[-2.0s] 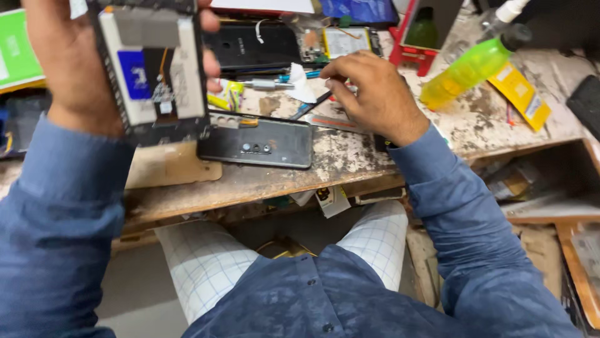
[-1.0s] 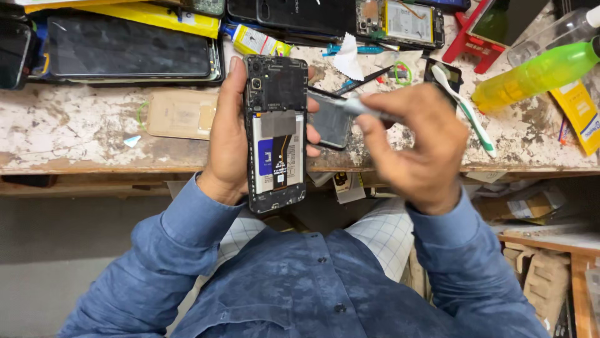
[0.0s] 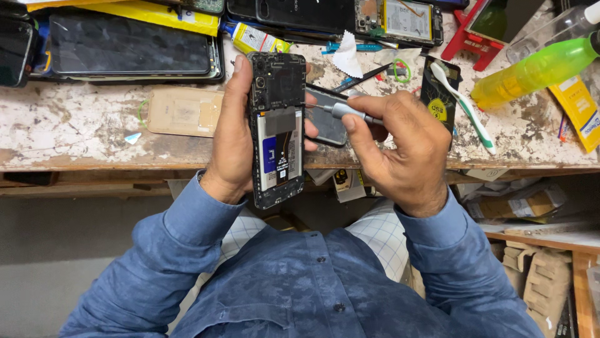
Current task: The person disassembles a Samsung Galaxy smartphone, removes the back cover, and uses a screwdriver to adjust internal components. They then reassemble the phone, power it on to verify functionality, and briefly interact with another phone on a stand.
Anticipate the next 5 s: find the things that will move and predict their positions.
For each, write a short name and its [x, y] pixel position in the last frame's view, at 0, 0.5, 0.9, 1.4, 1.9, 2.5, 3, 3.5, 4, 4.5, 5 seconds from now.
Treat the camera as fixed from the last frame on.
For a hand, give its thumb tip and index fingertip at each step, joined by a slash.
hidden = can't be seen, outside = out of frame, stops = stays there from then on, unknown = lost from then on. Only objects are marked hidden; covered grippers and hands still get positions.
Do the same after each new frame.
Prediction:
opened smartphone with exposed battery: [277, 131] [279, 131] [280, 131] [278, 129] [279, 131] [275, 130] [274, 129] [276, 128] [269, 133] [289, 146] [294, 146]
silver precision screwdriver: [346, 113] [346, 114] [343, 113] [334, 110] [349, 110] [342, 112] [343, 110] [348, 103] [362, 102] [370, 125] [349, 135]
left hand: [232, 59]/[302, 74] [237, 59]/[302, 77] [241, 58]/[303, 79] [241, 56]/[300, 74] [246, 56]/[303, 79] [242, 55]/[297, 80] [240, 49]/[297, 74] [241, 51]/[301, 74] [241, 57]/[298, 80] [264, 75]/[324, 99] [264, 72]/[328, 98]
right hand: [349, 115]/[356, 102] [346, 118]/[353, 105] [336, 122]/[345, 101] [335, 116]/[337, 101] [346, 114]/[358, 90] [334, 113]/[344, 94] [339, 111]/[355, 91] [346, 111]/[357, 81] [360, 112]/[365, 95] [369, 134]/[375, 117] [347, 143]/[352, 127]

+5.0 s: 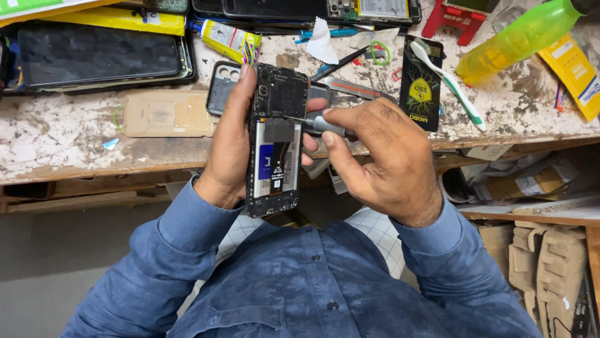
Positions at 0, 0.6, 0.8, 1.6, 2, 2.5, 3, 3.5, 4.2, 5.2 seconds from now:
opened smartphone with exposed battery: [277, 141] [274, 138] [272, 136] [269, 128] [268, 129] [283, 146] [282, 139] [283, 139] [284, 137] [285, 133]
silver precision screwdriver: [328, 125] [313, 123] [310, 115] [327, 106] [324, 107] [335, 111] [312, 117] [307, 120] [309, 120] [322, 102]
left hand: [239, 67]/[308, 89] [237, 67]/[299, 85] [234, 64]/[299, 82] [228, 55]/[296, 75] [226, 55]/[293, 75] [253, 75]/[318, 105] [242, 67]/[311, 70] [247, 68]/[310, 67] [248, 66]/[310, 68] [255, 52]/[314, 62]
right hand: [328, 134]/[331, 116] [324, 135]/[318, 112] [314, 128]/[314, 100] [322, 113]/[332, 79] [322, 111]/[325, 96] [335, 124]/[339, 107] [322, 131]/[325, 121] [314, 131]/[320, 121] [313, 135]/[324, 126] [320, 117]/[328, 88]

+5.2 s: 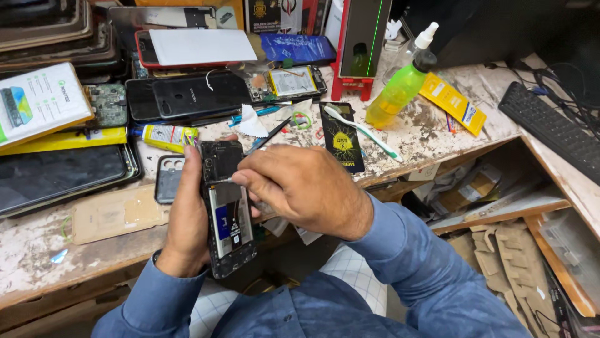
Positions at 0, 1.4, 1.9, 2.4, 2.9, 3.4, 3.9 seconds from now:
silver precision screwdriver: [238, 178] [235, 174] [234, 172] [242, 174] [256, 171] [248, 170] [255, 157]
left hand: [185, 151]/[239, 145] [183, 149]/[235, 141] [178, 149]/[233, 139] [179, 149]/[233, 139] [176, 152]/[232, 140] [181, 153]/[237, 144] [183, 166]/[252, 174]
right hand: [240, 190]/[240, 167] [234, 175]/[234, 157] [231, 174]/[236, 152] [240, 175]/[243, 156] [247, 158]/[264, 152] [247, 155]/[263, 150] [252, 161]/[259, 154]

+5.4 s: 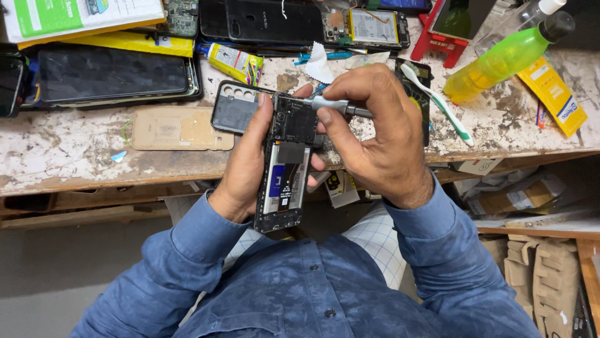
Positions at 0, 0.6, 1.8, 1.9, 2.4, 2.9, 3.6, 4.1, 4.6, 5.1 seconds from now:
silver precision screwdriver: [330, 105] [321, 105] [333, 94] [330, 94] [324, 93] [341, 102] [337, 106] [323, 104] [323, 103] [326, 81]
left hand: [258, 97]/[309, 89] [266, 98]/[309, 87] [263, 92]/[308, 83] [263, 92]/[308, 82] [260, 92]/[306, 82] [247, 91]/[312, 109] [253, 94]/[312, 89] [259, 96]/[309, 90] [256, 97]/[306, 91] [254, 95]/[307, 93]
right hand: [324, 109]/[338, 96] [318, 122]/[329, 95] [327, 97]/[348, 69] [332, 93]/[350, 61] [331, 98]/[333, 84] [350, 112]/[343, 98] [338, 113]/[346, 100] [333, 116]/[331, 96] [328, 108]/[330, 96] [336, 102]/[343, 81]

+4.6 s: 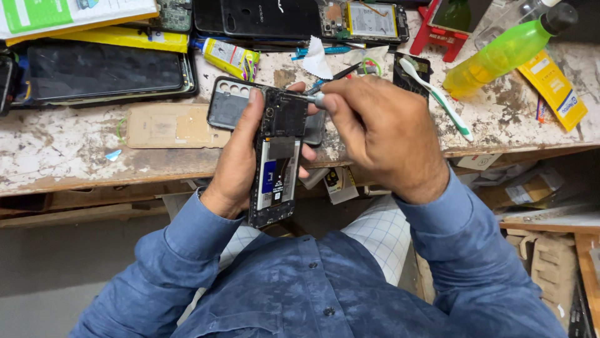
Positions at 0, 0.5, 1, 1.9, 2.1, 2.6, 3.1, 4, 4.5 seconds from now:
opened smartphone with exposed battery: [278, 157] [279, 155] [298, 249] [277, 166] [274, 164] [266, 161] [266, 164] [242, 166] [241, 161]
silver precision screwdriver: [319, 100] [322, 77] [329, 222] [341, 104] [338, 108] [360, 101] [378, 81] hidden hidden
green-yellow plastic bottle: [499, 57] [499, 57] [499, 57] [499, 57] [499, 57] [499, 57] [499, 57] [499, 57] [558, 57]
left hand: [251, 94]/[302, 87] [249, 92]/[303, 89] [274, 218]/[309, 211] [243, 98]/[299, 89] [238, 97]/[297, 94] [226, 94]/[290, 100] [226, 95]/[298, 106] [190, 100]/[265, 105] [193, 95]/[269, 108]
right hand: [323, 105]/[325, 93] [332, 99]/[339, 77] [324, 230]/[329, 207] [325, 109]/[336, 82] [330, 111]/[334, 97] [357, 108]/[368, 88] [375, 48]/[361, 38] [392, 82]/[411, 61] [528, 48]/[579, 33]

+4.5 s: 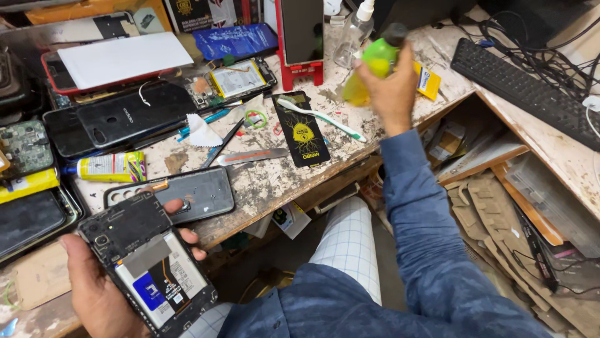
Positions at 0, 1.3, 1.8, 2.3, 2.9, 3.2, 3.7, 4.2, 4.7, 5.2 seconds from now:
silver precision screwdriver: hidden hidden hidden hidden [332, 45] [332, 45] [329, 36] [326, 26] [323, 14] [327, 15]
green-yellow plastic bottle: [373, 66] [393, 62] stops
left hand: [62, 235]/[163, 202] [61, 235]/[152, 197] [57, 236]/[147, 195] [58, 237]/[150, 197] [55, 238]/[151, 199] [54, 239]/[155, 202] [56, 237]/[165, 203] [58, 238]/[156, 200] [56, 240]/[146, 195] [57, 238]/[147, 194]
right hand: [357, 64]/[384, 42] [315, 45]/[326, 16] [312, 42]/[320, 28] [312, 38]/[322, 28] [306, 47]/[321, 32] [306, 47]/[321, 33] [317, 35]/[325, 27] [315, 39]/[309, 22] [321, 14]/outside [326, 15]/outside

